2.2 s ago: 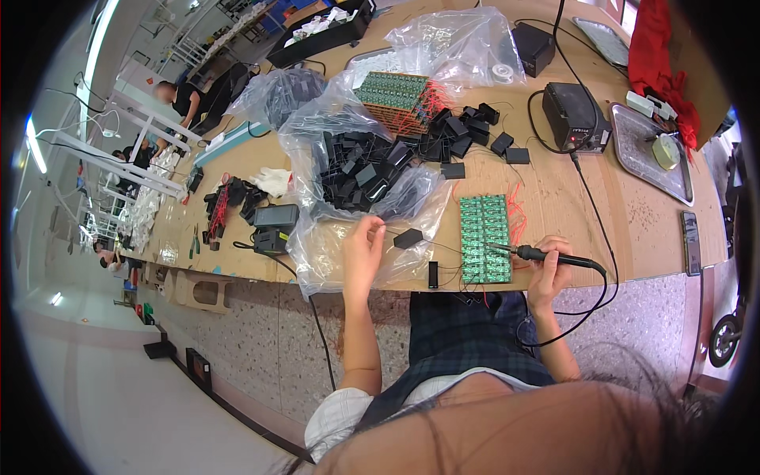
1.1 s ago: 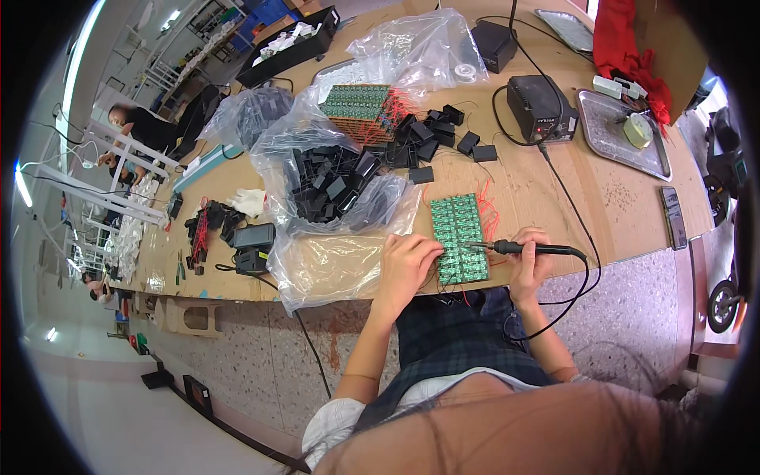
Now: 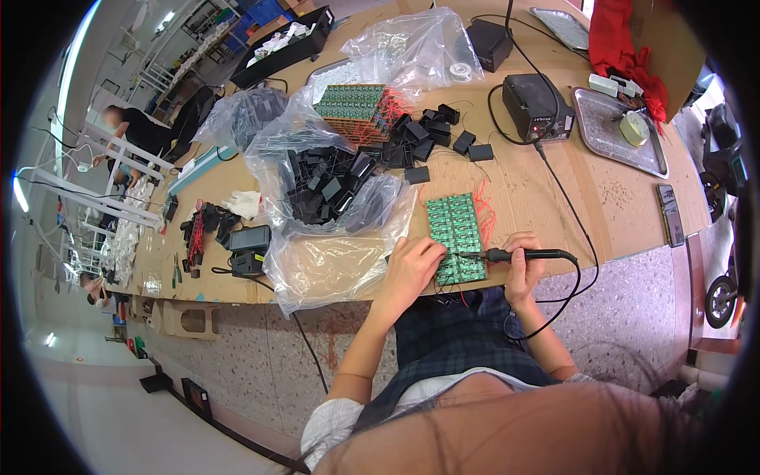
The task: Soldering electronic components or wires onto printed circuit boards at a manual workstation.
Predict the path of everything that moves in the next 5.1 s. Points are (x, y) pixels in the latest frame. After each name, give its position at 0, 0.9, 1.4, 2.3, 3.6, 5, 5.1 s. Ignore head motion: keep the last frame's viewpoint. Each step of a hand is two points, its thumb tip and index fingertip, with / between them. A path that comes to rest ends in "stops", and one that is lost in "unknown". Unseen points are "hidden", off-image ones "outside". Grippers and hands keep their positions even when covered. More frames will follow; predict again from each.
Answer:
black soldering iron: hidden (513, 255) (525, 252) (526, 245) (520, 239) (495, 247) (495, 247)
black battery holder with wires: (389, 258) (392, 257) (392, 257) hidden (405, 259) stops
left hand: (440, 258)/(442, 252) (439, 258)/(442, 251) (439, 258)/(443, 251) (442, 253)/(441, 246) (338, 149)/(338, 150) (426, 249)/(426, 245) (426, 249)/(426, 245)

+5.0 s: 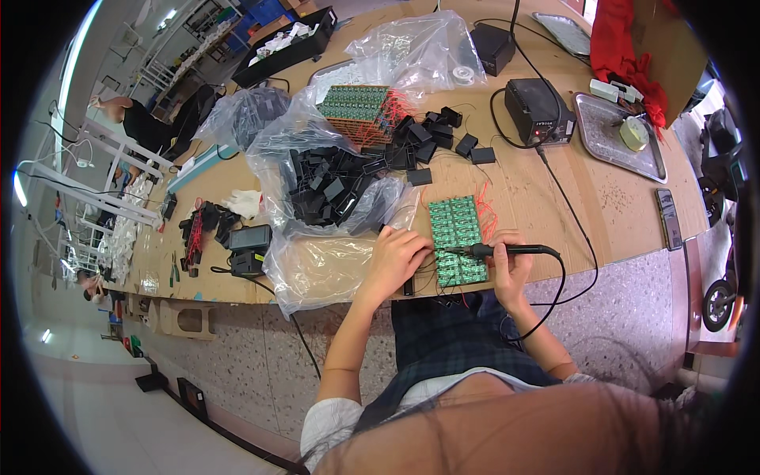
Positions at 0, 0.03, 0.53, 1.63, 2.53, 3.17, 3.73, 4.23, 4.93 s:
black soldering iron: (496, 249) (496, 249) (496, 251) (518, 244) (518, 245) (518, 245) (519, 245) (514, 247) (513, 247)
black battery holder with wires: (384, 229) (384, 229) (383, 228) (383, 229) hidden hidden (404, 229) stops
left hand: (428, 250)/(427, 246) (428, 250)/(428, 246) (428, 249)/(428, 246) (429, 249)/(429, 246) (412, 222)/(411, 217) (412, 247)/(411, 242) (439, 245)/(436, 240) (442, 249)/(439, 246) (441, 251)/(439, 248)
right hand: (498, 243)/(494, 244) (498, 244)/(494, 244) (496, 243)/(493, 245) (523, 237)/(518, 237) unknown

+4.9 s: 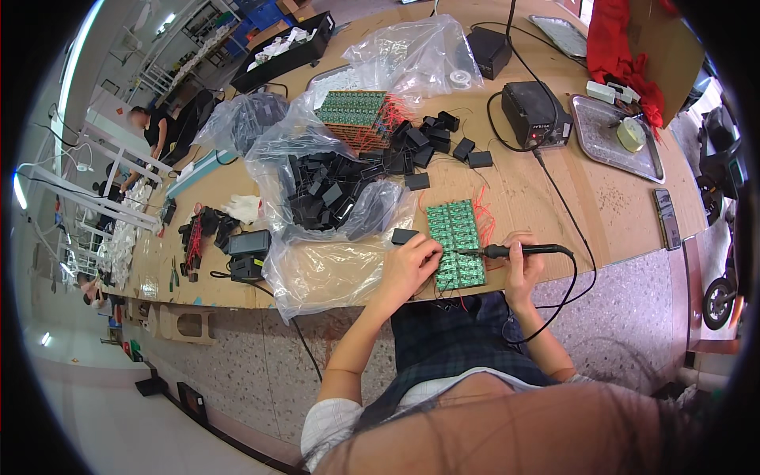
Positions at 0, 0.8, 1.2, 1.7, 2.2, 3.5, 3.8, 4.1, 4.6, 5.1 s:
black soldering iron: (511, 251) (524, 249) (527, 244) (528, 244) (528, 244) (494, 246) (493, 246) (499, 246) (523, 239) (522, 239)
left hand: (439, 255)/(437, 252) (440, 257)/(438, 252) (440, 255)/(438, 251) (352, 206)/(342, 205) (327, 207)/(328, 201) (421, 250)/(425, 244) stops
right hand: (514, 243)/(510, 245) (529, 240)/(522, 241) (534, 236)/(526, 239) (535, 237)/(527, 238) (534, 236)/(526, 237) (495, 239)/(491, 241) (494, 239)/(490, 241) (501, 238)/(497, 239) (529, 231)/(521, 232) (526, 232)/(519, 233)

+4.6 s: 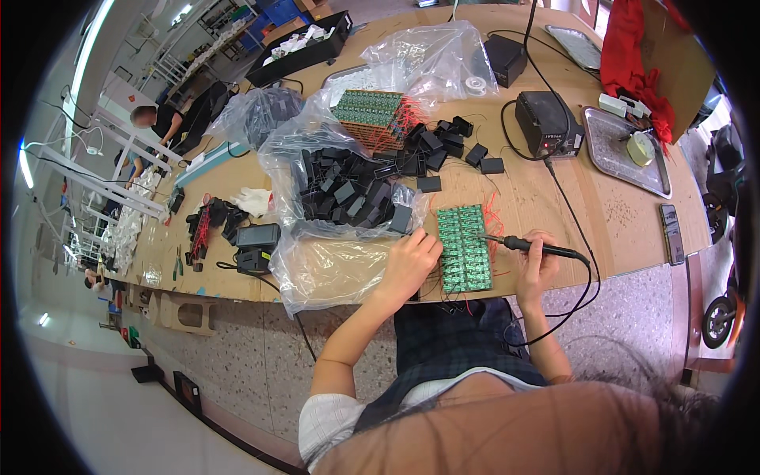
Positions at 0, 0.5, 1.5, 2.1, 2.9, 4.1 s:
black soldering iron: (531, 246) (529, 246) (528, 245) (529, 246) (518, 246) (514, 250)
black battery holder with wires: (401, 218) (399, 219) (392, 220) (389, 259) (394, 251) (395, 250)
left hand: (431, 256)/(432, 251) (433, 253)/(435, 248) (399, 223)/(396, 204) (400, 258)/(387, 251) (445, 252)/(444, 248) (447, 252)/(445, 251)
right hand: (537, 238)/(529, 239) (533, 240)/(527, 240) (533, 239)/(527, 240) (534, 239)/(527, 240) (524, 239)/(518, 240) (515, 243)/(511, 245)

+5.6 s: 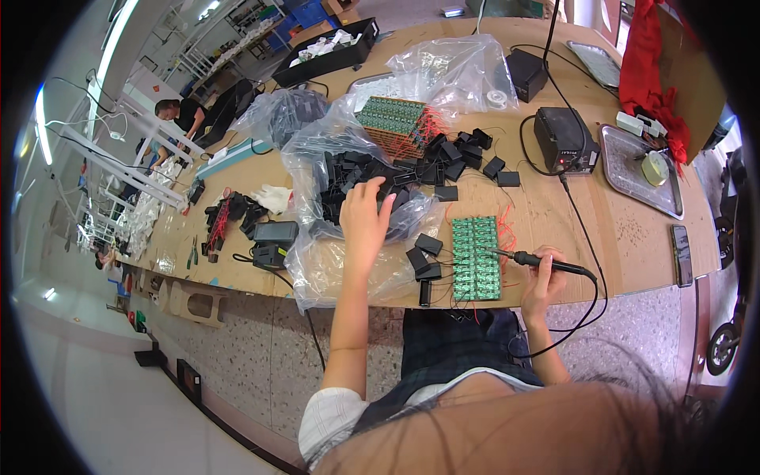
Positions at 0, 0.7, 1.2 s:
left hand: (383, 193)/(383, 180) (401, 206)/(406, 202) (408, 197)/(407, 196)

